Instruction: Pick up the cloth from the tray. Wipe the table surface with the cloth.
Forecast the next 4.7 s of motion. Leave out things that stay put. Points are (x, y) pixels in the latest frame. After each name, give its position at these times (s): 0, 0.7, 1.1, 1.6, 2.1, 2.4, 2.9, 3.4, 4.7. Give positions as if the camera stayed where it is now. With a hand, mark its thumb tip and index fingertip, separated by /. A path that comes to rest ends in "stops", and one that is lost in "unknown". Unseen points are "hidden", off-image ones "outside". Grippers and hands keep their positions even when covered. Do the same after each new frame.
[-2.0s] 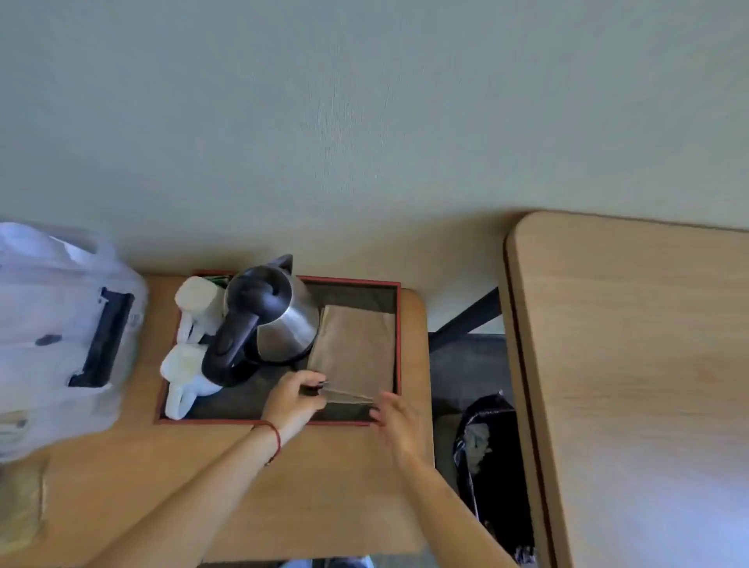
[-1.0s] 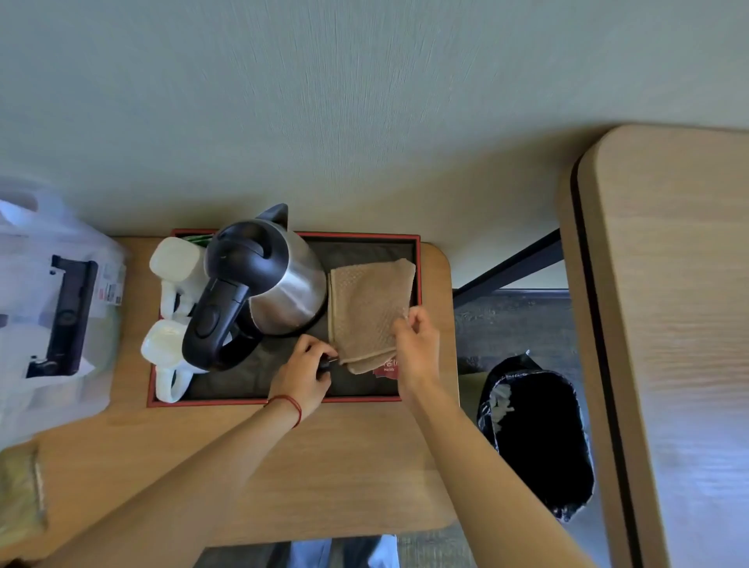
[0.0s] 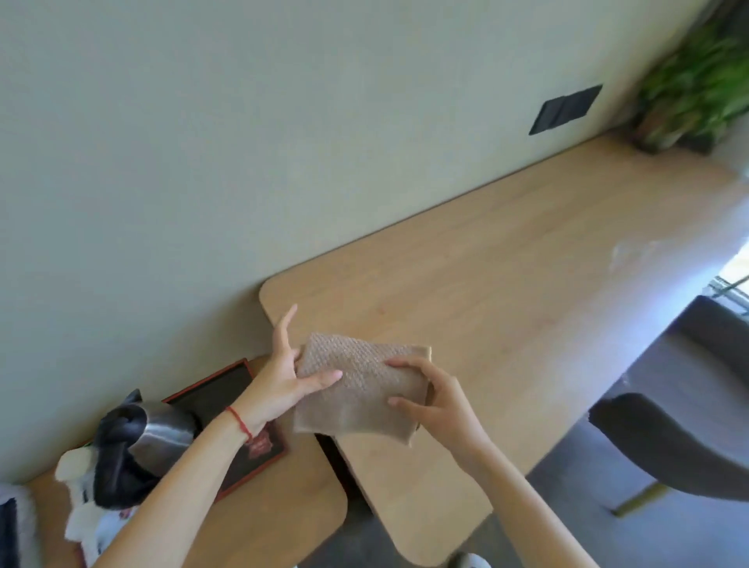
beige cloth: (360, 386) (626, 323) (630, 296) (618, 282) (600, 275) (674, 256) (608, 263) (604, 224) (632, 228)
left hand: (342, 376)/(311, 309) (617, 350)/(600, 344) (648, 321)/(633, 322) (595, 297)/(581, 290) (596, 298)/(577, 298) (606, 289)/(576, 284) (600, 293)/(574, 289) (589, 281)/(574, 271) (589, 291)/(563, 283)
right hand: (386, 401)/(387, 361) (636, 296)/(633, 282) (621, 289)/(614, 265) (622, 306)/(605, 289) (608, 299)/(594, 285) (680, 278)/(669, 262) (613, 279)/(598, 265) (602, 237)/(595, 224) (631, 242)/(623, 229)

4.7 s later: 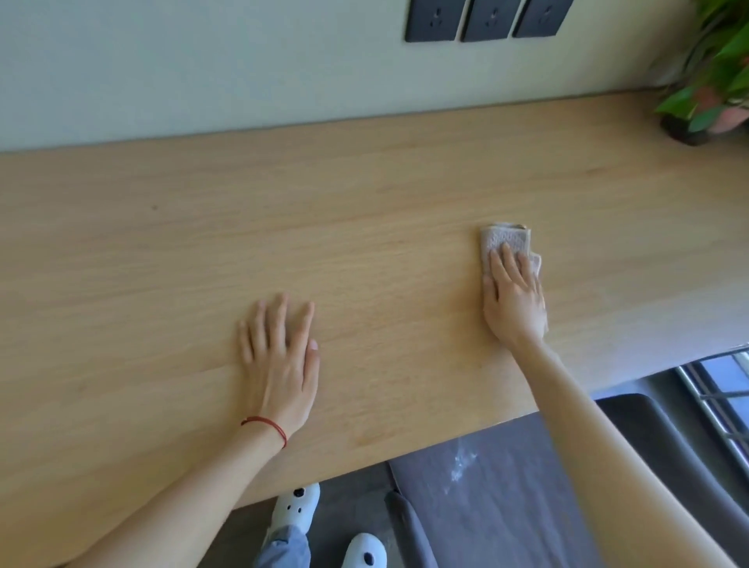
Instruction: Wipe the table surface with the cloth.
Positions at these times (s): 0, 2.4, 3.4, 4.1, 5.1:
beige cloth: (509, 253) (708, 262) (452, 240) (474, 360) (546, 557)
left hand: (310, 339)/(305, 308) (461, 336)/(436, 310) (456, 337)/(436, 313) (397, 354)/(389, 316) (426, 528)/(435, 506)
right hand: (490, 276)/(496, 251) (692, 278)/(691, 263) (446, 267)/(435, 242) (479, 406)/(464, 377) (568, 545)/(557, 519)

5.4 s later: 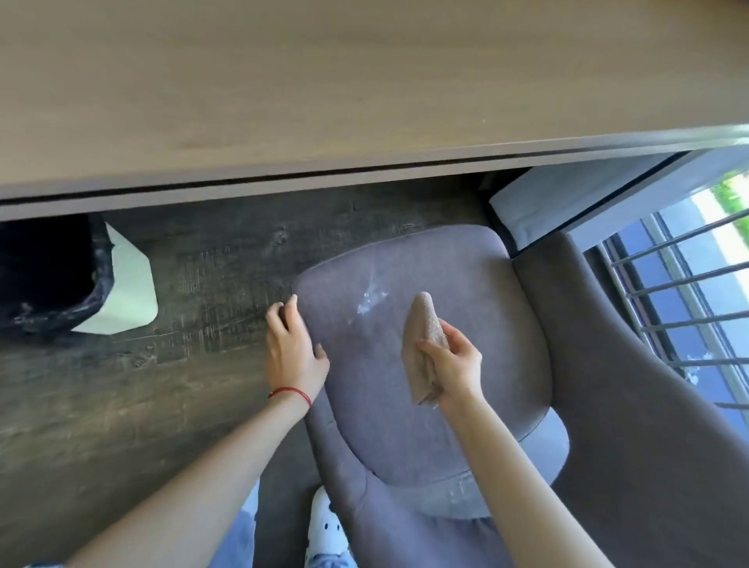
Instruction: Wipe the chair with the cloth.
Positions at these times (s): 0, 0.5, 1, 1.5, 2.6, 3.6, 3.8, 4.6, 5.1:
beige cloth: (423, 348) (380, 292) (380, 288) (356, 322) (360, 307) (362, 342) (433, 367) outside outside
left hand: (320, 345)/(295, 301) (317, 347)/(303, 305) (316, 345)/(304, 302) (315, 345)/(304, 304) (315, 345)/(305, 306) (317, 344)/(294, 299) (312, 360)/(295, 321) outside outside
right hand: (420, 344)/(427, 320) (387, 314)/(368, 285) (384, 311)/(364, 282) (362, 347)/(341, 319) (362, 332)/(346, 305) (367, 359)/(349, 336) (438, 351)/(428, 326) outside outside

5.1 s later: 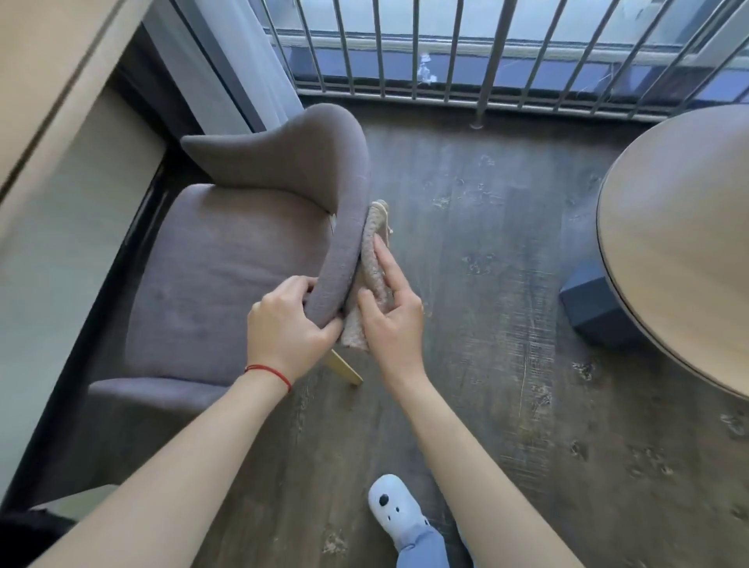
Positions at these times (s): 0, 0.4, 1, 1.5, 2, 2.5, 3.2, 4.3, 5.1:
beige cloth: (369, 275) (365, 298) (376, 263) (382, 254) (381, 229) (369, 271) (368, 282) (387, 202) hidden
left hand: (337, 310)/(324, 290) (341, 308)/(326, 287) (339, 308)/(325, 292) (340, 309)/(325, 290) (343, 309)/(326, 291) (340, 309)/(326, 288) (328, 289)/(323, 289) (342, 299)/(327, 278) unknown
right hand: (367, 295)/(373, 241) (351, 326)/(355, 273) (360, 296)/(369, 242) (372, 289)/(384, 236) (391, 240)/(386, 200) (349, 311)/(360, 260) (354, 319)/(368, 269) (384, 231)/(382, 190) unknown

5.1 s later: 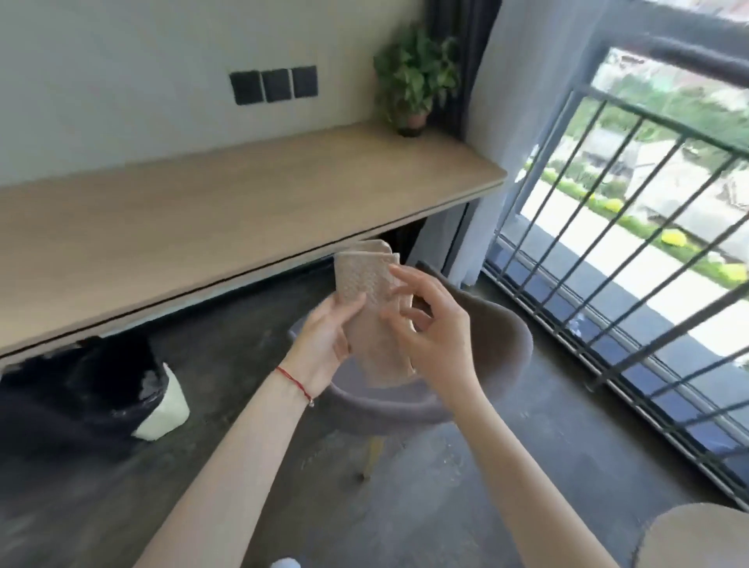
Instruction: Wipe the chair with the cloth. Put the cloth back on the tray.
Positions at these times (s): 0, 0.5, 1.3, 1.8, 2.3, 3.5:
beige cloth: (372, 312) outside outside outside outside outside
left hand: (363, 294)/(376, 287) outside outside outside outside outside
right hand: (389, 310)/(390, 276) outside outside outside outside outside

